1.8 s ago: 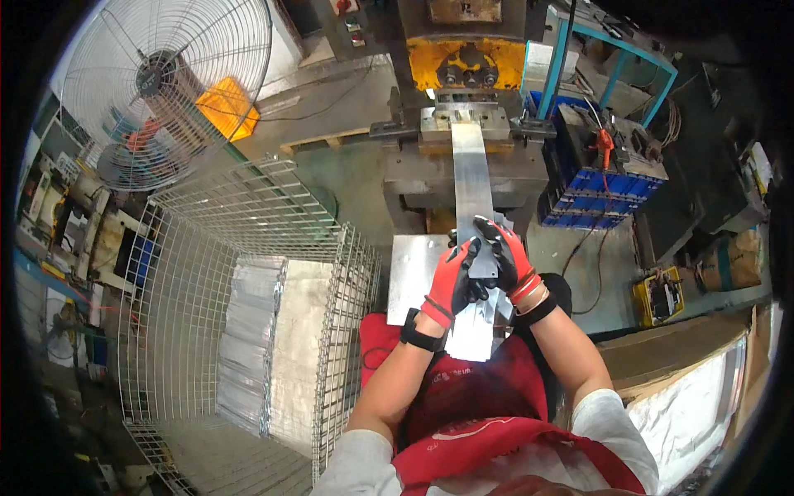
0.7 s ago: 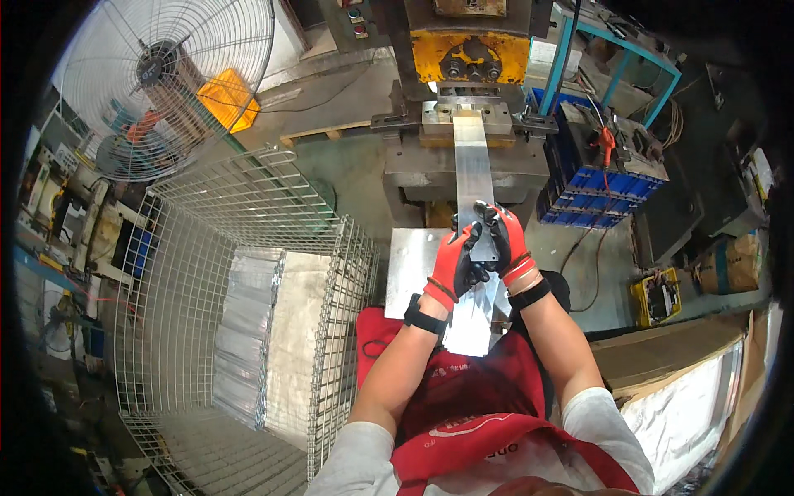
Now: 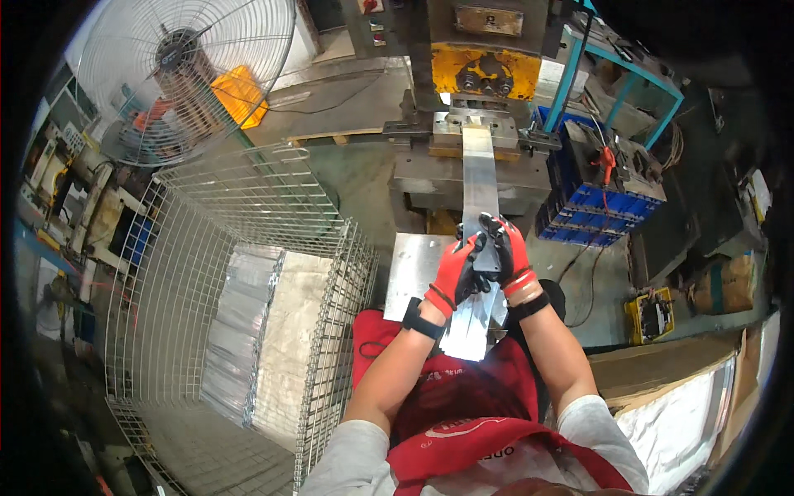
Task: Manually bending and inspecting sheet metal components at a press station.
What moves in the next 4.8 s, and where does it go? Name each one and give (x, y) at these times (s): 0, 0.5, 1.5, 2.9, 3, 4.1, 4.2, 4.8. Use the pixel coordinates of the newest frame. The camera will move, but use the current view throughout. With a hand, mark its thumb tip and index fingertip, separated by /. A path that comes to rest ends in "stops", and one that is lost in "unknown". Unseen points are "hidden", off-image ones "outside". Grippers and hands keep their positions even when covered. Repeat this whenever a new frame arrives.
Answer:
flat silver metal strip: (480, 198) (402, 271) (416, 268) stops
flat silver metal strip: hidden hidden (491, 282) (482, 202) (482, 203) (482, 197) stops
left hand: (477, 234)/(489, 239) (401, 317)/(402, 321) (425, 327)/(416, 313) (478, 245)/(486, 247) (480, 246)/(487, 248) (479, 235)/(485, 242) stops
right hand: (490, 229)/(480, 220) (517, 294)/(509, 284) (483, 296)/(506, 285) (493, 231)/(483, 215) (492, 231)/(483, 217) (492, 214)/(482, 211) stops

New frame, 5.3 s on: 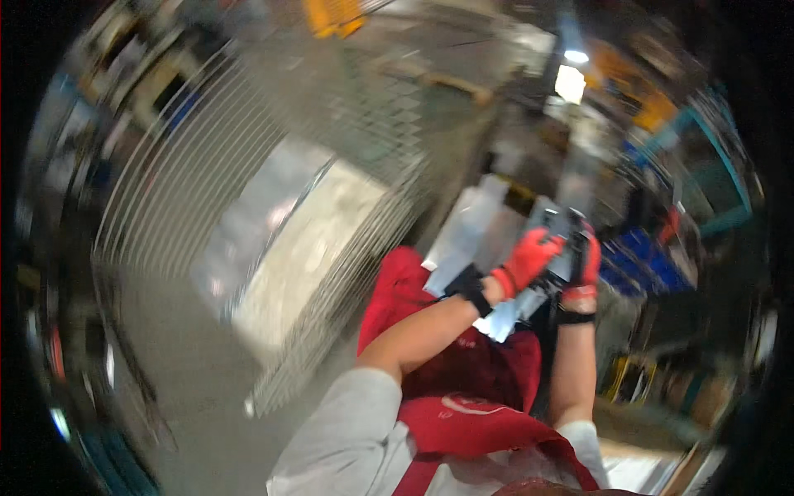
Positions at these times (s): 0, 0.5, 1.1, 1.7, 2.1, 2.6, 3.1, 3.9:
flat silver metal strip: (574, 198) (572, 254) (560, 333) (561, 222) (564, 195) stops
left hand: (554, 245)/(554, 247) (558, 353)/(558, 342) (525, 331)/(533, 312) (527, 306)/(540, 270) (551, 240)/(551, 250) (556, 231)/(561, 241) stops
right hand: (581, 231)/(568, 220) (620, 305)/(624, 271) (584, 349)/(578, 326) (575, 223)/(569, 203) (575, 190)/(567, 179) (561, 227)/(554, 216) stops

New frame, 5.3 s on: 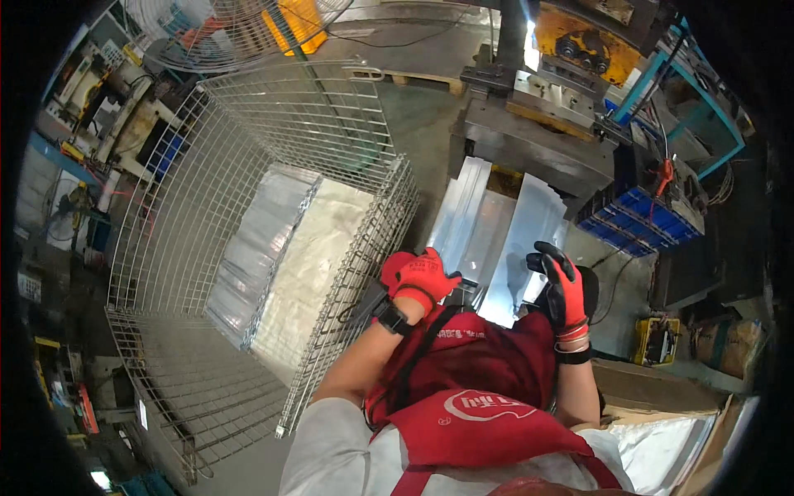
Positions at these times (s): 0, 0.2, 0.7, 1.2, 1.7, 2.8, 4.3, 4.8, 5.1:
flat silver metal strip: hidden hidden (525, 225) (527, 246) (550, 211) (545, 168) (547, 167) (549, 171) (550, 178)
left hand: (461, 278)/(427, 254) (462, 270)/(430, 241) (515, 278)/(490, 255) (525, 262)/(514, 248) (529, 259)/(527, 265) (537, 232)/(537, 216) (530, 211)/(536, 219) (532, 234)/(541, 240) (534, 236)/(540, 234)
right hand: (551, 258)/(543, 246) (547, 263)/(544, 250) (530, 266)/(535, 250) (554, 251)/(560, 234) (558, 226)/(549, 201) (547, 203)/(542, 187) (551, 201)/(541, 190) (554, 200)/(546, 207) (548, 212)/(549, 202)

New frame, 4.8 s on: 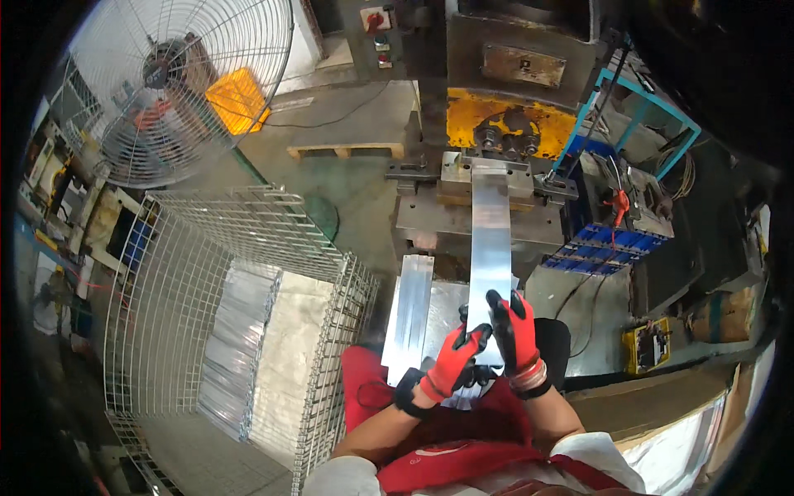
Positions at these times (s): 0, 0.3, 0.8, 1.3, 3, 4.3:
flat silver metal strip: (490, 264) (493, 268) (484, 249) (486, 251) (488, 252) (455, 318)
left hand: (480, 332)/(491, 333) (483, 330)/(490, 323) (471, 304)/(482, 311) (481, 304)/(485, 308) (485, 302)/(491, 307) (387, 364)/(356, 326)
right hand: (496, 298)/(490, 304) (494, 306)/(494, 296) (489, 264)/(493, 283) (491, 263)/(489, 280) (494, 278)/(485, 274) (497, 349)/(493, 335)

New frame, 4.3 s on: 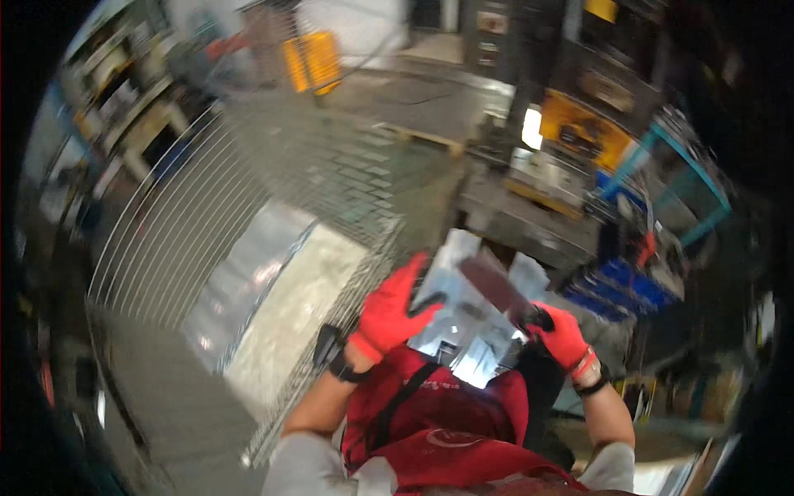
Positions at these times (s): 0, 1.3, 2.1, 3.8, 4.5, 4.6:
flat silver metal strip: (499, 289) (539, 246) (539, 241) (537, 246) (544, 238) (544, 239)
left hand: (435, 305)/(421, 257) (523, 298)/(521, 291) (525, 276)/(522, 287) (510, 314)/(523, 299) (531, 281)/(535, 292) (531, 279)/(535, 291)
right hand: (529, 327)/(528, 314) (540, 274)/(534, 258) (541, 257)/(531, 251) (542, 259)/(534, 261) (546, 276)/(538, 259) (546, 274)/(538, 259)

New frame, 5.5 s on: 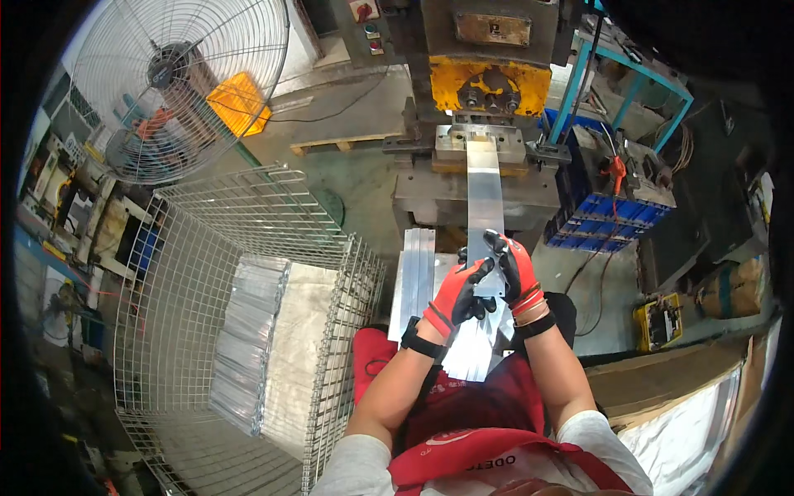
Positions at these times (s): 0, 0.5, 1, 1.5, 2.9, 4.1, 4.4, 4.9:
flat silver metal strip: (485, 216) (484, 215) (486, 216) (483, 210) (419, 296) (426, 296) stops
left hand: (487, 261)/(496, 271) (485, 262)/(495, 267) (486, 260)/(497, 269) (474, 261)/(486, 260) (413, 318)/(409, 322) (450, 334)/(427, 302) (482, 360)/(467, 322) (504, 387)/(490, 330)
right hand: (497, 246)/(486, 237) (497, 249)/(486, 238) (497, 246)/(485, 237) (483, 231)/(480, 232) (496, 322)/(489, 308) (482, 319)/(513, 285) (485, 317)/(514, 292) (500, 307)/(516, 292)

